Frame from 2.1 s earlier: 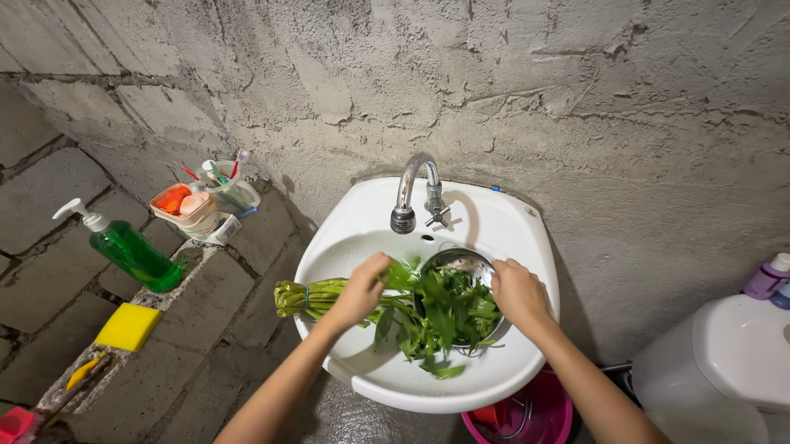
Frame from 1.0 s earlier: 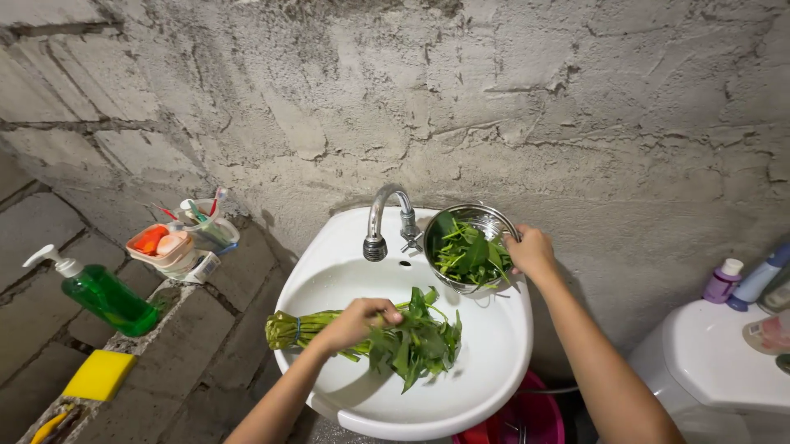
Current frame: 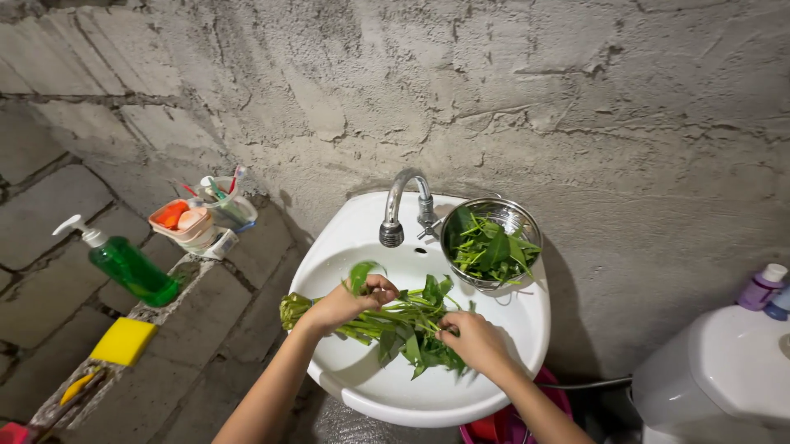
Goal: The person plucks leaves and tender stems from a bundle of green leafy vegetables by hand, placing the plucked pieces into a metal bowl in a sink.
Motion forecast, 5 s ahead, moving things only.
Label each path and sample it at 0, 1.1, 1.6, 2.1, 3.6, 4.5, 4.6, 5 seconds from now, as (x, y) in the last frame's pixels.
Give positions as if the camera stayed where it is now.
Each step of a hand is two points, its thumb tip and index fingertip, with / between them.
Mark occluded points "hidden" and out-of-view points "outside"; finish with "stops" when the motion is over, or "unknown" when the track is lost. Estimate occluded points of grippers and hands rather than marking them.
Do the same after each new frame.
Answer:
left hand: (388, 300)/(394, 297) (389, 312)/(388, 305) (389, 310)/(383, 306) (395, 308)/(391, 303) (376, 273)/(379, 277) (389, 291)/(389, 289) stops
right hand: (438, 335)/(441, 325) (419, 304)/(412, 289) (395, 325)/(393, 325) (401, 310)/(404, 308) (411, 313)/(409, 316) (414, 290)/(403, 292) (410, 289)/(402, 291) (400, 296)/(398, 293)

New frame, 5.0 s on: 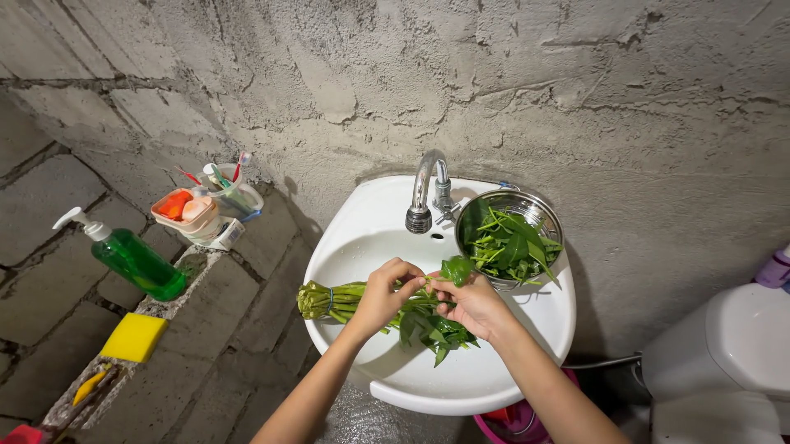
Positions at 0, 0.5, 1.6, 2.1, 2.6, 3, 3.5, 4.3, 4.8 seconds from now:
left hand: (423, 282)/(421, 278) (423, 273)/(420, 272) (400, 288)/(403, 286) (390, 302)/(395, 294) (405, 315)/(400, 294) (403, 312)/(401, 305) (384, 273)/(378, 271) (433, 322)/(424, 304) (444, 303)/(439, 293)
right hand: (434, 283)/(431, 280) (439, 277)/(440, 281) (438, 282)/(438, 275) (419, 241)/(418, 235) (417, 305)/(410, 301) (417, 306)/(417, 312) (451, 264)/(449, 266) (484, 327)/(479, 320) (492, 307)/(483, 300)

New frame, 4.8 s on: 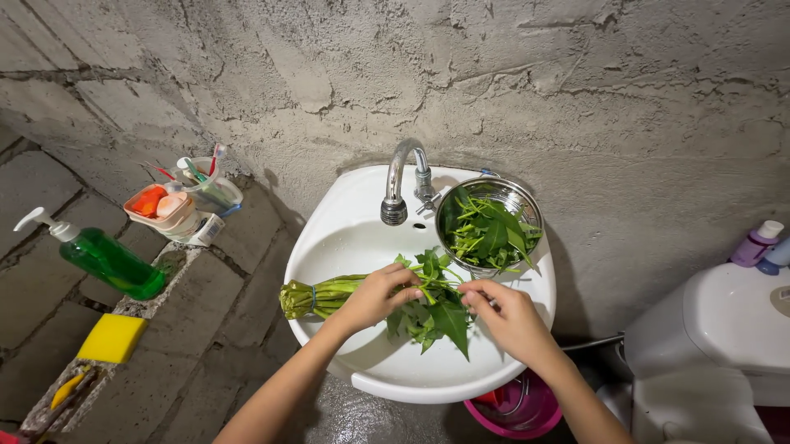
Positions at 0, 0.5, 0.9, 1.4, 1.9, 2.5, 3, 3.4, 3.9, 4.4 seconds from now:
left hand: (422, 295)/(417, 285) (421, 302)/(427, 288) (417, 292)/(425, 277) (410, 299)/(416, 287) (397, 311)/(403, 298) (398, 301)/(415, 283) (384, 274)/(390, 271) (393, 272)/(394, 265) (386, 273)/(385, 267) (393, 275)/(393, 267)
right hand: (469, 297)/(461, 291) (447, 288)/(442, 268) (454, 302)/(452, 291) (431, 300)/(420, 286) (404, 257)/(398, 260) (441, 308)/(430, 290) (417, 296)/(412, 284) (416, 283)/(417, 276) (448, 239)/(442, 238) (424, 319)/(418, 276)

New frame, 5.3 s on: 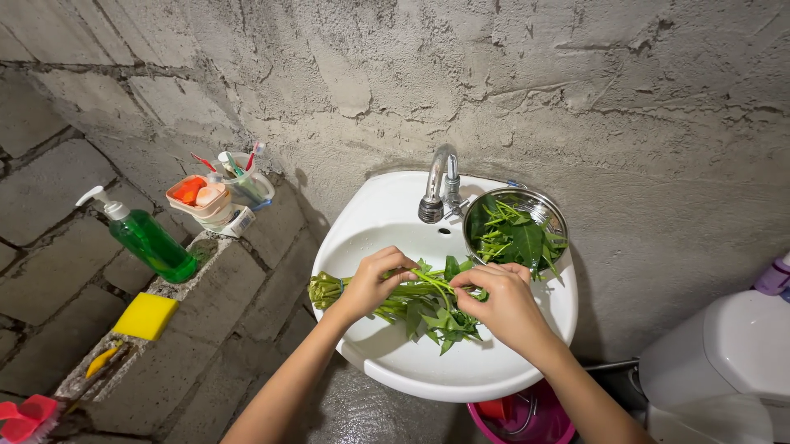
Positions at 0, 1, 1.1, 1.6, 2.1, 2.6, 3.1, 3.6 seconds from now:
left hand: (414, 277)/(414, 268) (395, 280)/(398, 270) (394, 280)/(397, 271) (407, 293)/(420, 280) (412, 264)/(413, 261) (418, 254)/(419, 257) (423, 262)/(426, 265) (422, 270)/(424, 267)
right hand: (458, 294)/(457, 289) (416, 267)/(416, 260) (415, 296)/(414, 288) (429, 295)/(426, 295) (478, 232)/(474, 225) (457, 260)/(449, 267) (457, 273)/(446, 278) (466, 290)/(459, 291)

